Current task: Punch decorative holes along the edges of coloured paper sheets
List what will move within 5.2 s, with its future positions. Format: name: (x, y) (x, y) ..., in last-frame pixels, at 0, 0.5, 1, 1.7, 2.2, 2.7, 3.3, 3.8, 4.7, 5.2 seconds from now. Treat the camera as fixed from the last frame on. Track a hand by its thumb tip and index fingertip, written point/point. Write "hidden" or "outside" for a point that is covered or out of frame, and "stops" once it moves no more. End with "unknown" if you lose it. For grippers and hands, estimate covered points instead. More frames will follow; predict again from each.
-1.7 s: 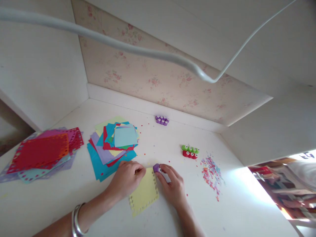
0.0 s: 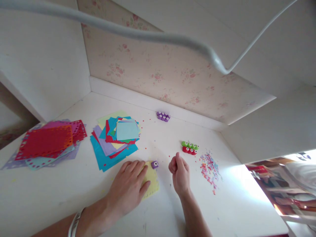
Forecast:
pale yellow paper sheet: (150, 181) (151, 181) (150, 182) (150, 182) (150, 183) (150, 181) (149, 178) (147, 171) (151, 170) (153, 170)
small purple craft punch: (155, 165) (153, 165) (152, 165) hidden hidden (153, 166) (164, 164) (185, 156) (196, 143) (196, 143)
left hand: (149, 179)/(150, 169) (149, 184)/(152, 171) (149, 184)/(151, 172) (149, 185)/(149, 173) (149, 185)/(150, 174) (149, 186)/(150, 173) (145, 179)/(152, 172) (146, 179)/(151, 173) (140, 177)/(153, 175) (148, 177)/(151, 172)
right hand: (178, 153)/(174, 166) (162, 137)/(166, 152) (162, 136)/(164, 151) (156, 144)/(160, 159) (154, 150)/(159, 163) (157, 145)/(163, 158) (165, 163)/(163, 163) (191, 156)/(188, 153) (201, 138)/(199, 136) (169, 123)/(168, 117)

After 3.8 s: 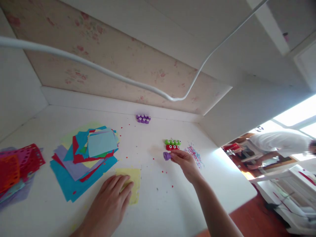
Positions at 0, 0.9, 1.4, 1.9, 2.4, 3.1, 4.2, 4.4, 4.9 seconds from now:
pale yellow paper sheet: (130, 184) (134, 181) (135, 181) (132, 181) (130, 179) (130, 176) stops
small purple craft punch: (167, 156) (178, 139) stops
small purple craft punch: (147, 121) (147, 121) (147, 121) (147, 136) (146, 171) (147, 169) (144, 175) (144, 175) (141, 178)
left hand: (129, 194)/(134, 185) (121, 194)/(136, 187) (130, 191)/(134, 183) (125, 187)/(129, 171) (123, 180)/(125, 162) (125, 177)/(124, 163) (126, 176)/(126, 160) (126, 180)/(129, 165) (129, 190)/(134, 180)
right hand: (172, 155)/(170, 152) (182, 134)/(180, 132) (150, 125)/(147, 120) (149, 137)/(148, 134) (149, 176)/(148, 171) (149, 173)/(149, 168) (148, 173)/(146, 171) (150, 167)/(147, 167) (144, 173)/(141, 176)

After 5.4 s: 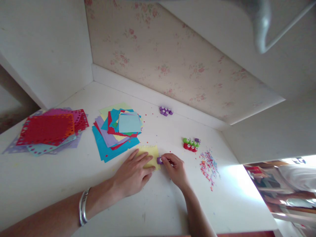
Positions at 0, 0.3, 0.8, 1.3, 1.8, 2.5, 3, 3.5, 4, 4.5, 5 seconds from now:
small purple craft punch: (160, 161) (159, 162) (159, 164) (159, 165) (159, 165) hidden hidden (158, 164) (171, 163) (178, 159) (178, 160)
left hand: (151, 172)/(157, 170) (152, 171)/(157, 166) (152, 172)/(158, 165) (151, 173)/(157, 165) (152, 174)/(156, 168) (151, 173)/(155, 167) (151, 173)/(155, 166) (152, 173)/(157, 166) (151, 172)/(155, 167) (150, 167)/(156, 164) (150, 165)/(156, 161)
right hand: (163, 158)/(160, 160) (163, 161)/(160, 162) (162, 162)/(159, 164) (162, 162)/(159, 164) (187, 148)/(184, 166) (161, 144)/(168, 159) (159, 150)/(166, 164) (161, 160)/(160, 158) (175, 165)/(170, 164) (182, 162)/(178, 159) (159, 174)/(157, 169)

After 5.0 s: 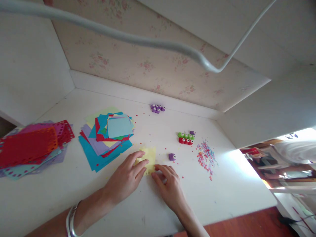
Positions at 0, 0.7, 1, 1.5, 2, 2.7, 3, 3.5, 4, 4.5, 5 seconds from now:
pale yellow paper sheet: (147, 161) (148, 160) (146, 158) (146, 163) (147, 167) (148, 167) (148, 168) stops
left hand: (144, 168)/(149, 163) (142, 169)/(146, 157) (148, 161)/(142, 146) (148, 167)/(149, 160) (148, 167)/(149, 164) (148, 168)/(149, 165) (148, 168)/(149, 164) (148, 169)/(150, 165) (149, 170)/(150, 168) (139, 173)/(150, 168) (141, 173)/(149, 167)
right hand: (154, 175)/(152, 170) (159, 169)/(159, 169) (160, 168)/(159, 164) (160, 168)/(160, 164) (159, 170)/(157, 165) (161, 172)/(159, 166) (162, 171)/(161, 167) (162, 174)/(160, 167) (161, 176)/(158, 167) (160, 171)/(160, 165) (161, 168)/(161, 166)

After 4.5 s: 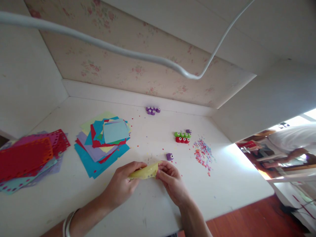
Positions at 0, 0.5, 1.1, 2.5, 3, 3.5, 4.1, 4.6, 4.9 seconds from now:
left hand: (137, 175)/(147, 169) (139, 175)/(146, 169) (137, 175)/(147, 169) (137, 176)/(147, 170) (142, 172)/(147, 169) (142, 168)/(145, 163) stops

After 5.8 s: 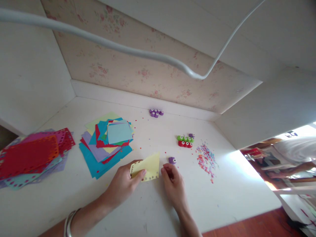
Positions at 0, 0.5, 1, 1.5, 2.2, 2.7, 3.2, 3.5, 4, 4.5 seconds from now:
pale yellow paper sheet: (147, 168) (146, 166) (143, 165) (144, 166) (146, 166) (146, 166) (141, 155) (141, 156) (142, 157) (143, 159)
small purple craft punch: (172, 160) (172, 160) (193, 133) (188, 134) stops
small purple craft punch: (156, 115) (156, 115) (156, 115) (156, 115) (156, 115) (156, 116) (159, 133) (158, 156) (156, 160) (157, 160)
left hand: (145, 170)/(148, 167) (145, 170)/(146, 170) (142, 168)/(140, 159) (141, 168)/(140, 157) (139, 166)/(140, 154) (140, 161)/(139, 151) (139, 159)/(140, 153) (140, 162)/(140, 154) (140, 163)/(141, 155) (140, 164)/(142, 157)
right hand: (162, 169)/(162, 167) (174, 164)/(174, 157) (195, 133)/(193, 131) (189, 133)/(187, 133) (160, 117)/(158, 111) (159, 119)/(155, 114) (160, 134)/(159, 132) (160, 159)/(160, 154) (158, 163)/(158, 157) (157, 163)/(157, 159)

